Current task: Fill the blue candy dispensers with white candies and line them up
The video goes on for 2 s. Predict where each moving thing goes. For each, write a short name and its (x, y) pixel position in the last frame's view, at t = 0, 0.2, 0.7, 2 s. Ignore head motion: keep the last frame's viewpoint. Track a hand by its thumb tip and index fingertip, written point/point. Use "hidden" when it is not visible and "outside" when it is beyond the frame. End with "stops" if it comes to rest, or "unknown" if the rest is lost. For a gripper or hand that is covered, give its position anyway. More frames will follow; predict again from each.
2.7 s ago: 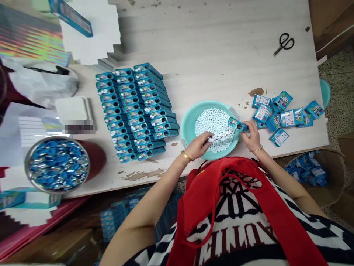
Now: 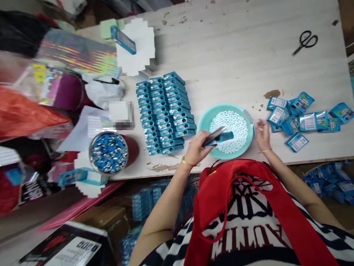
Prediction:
metal scoop: (214, 135) (175, 138) (184, 137) (219, 128)
blue candy dispenser: (222, 138) (185, 138) stops
blue candy dispenser: (276, 127) (276, 127) (276, 127) (258, 133)
left hand: (215, 145)/(212, 138) (185, 145)/(178, 141) (186, 143)/(178, 136) (218, 133)/(217, 129)
right hand: (252, 129)/(255, 120) (254, 121)/(258, 116) (252, 128)/(256, 119) (256, 143)/(260, 128)

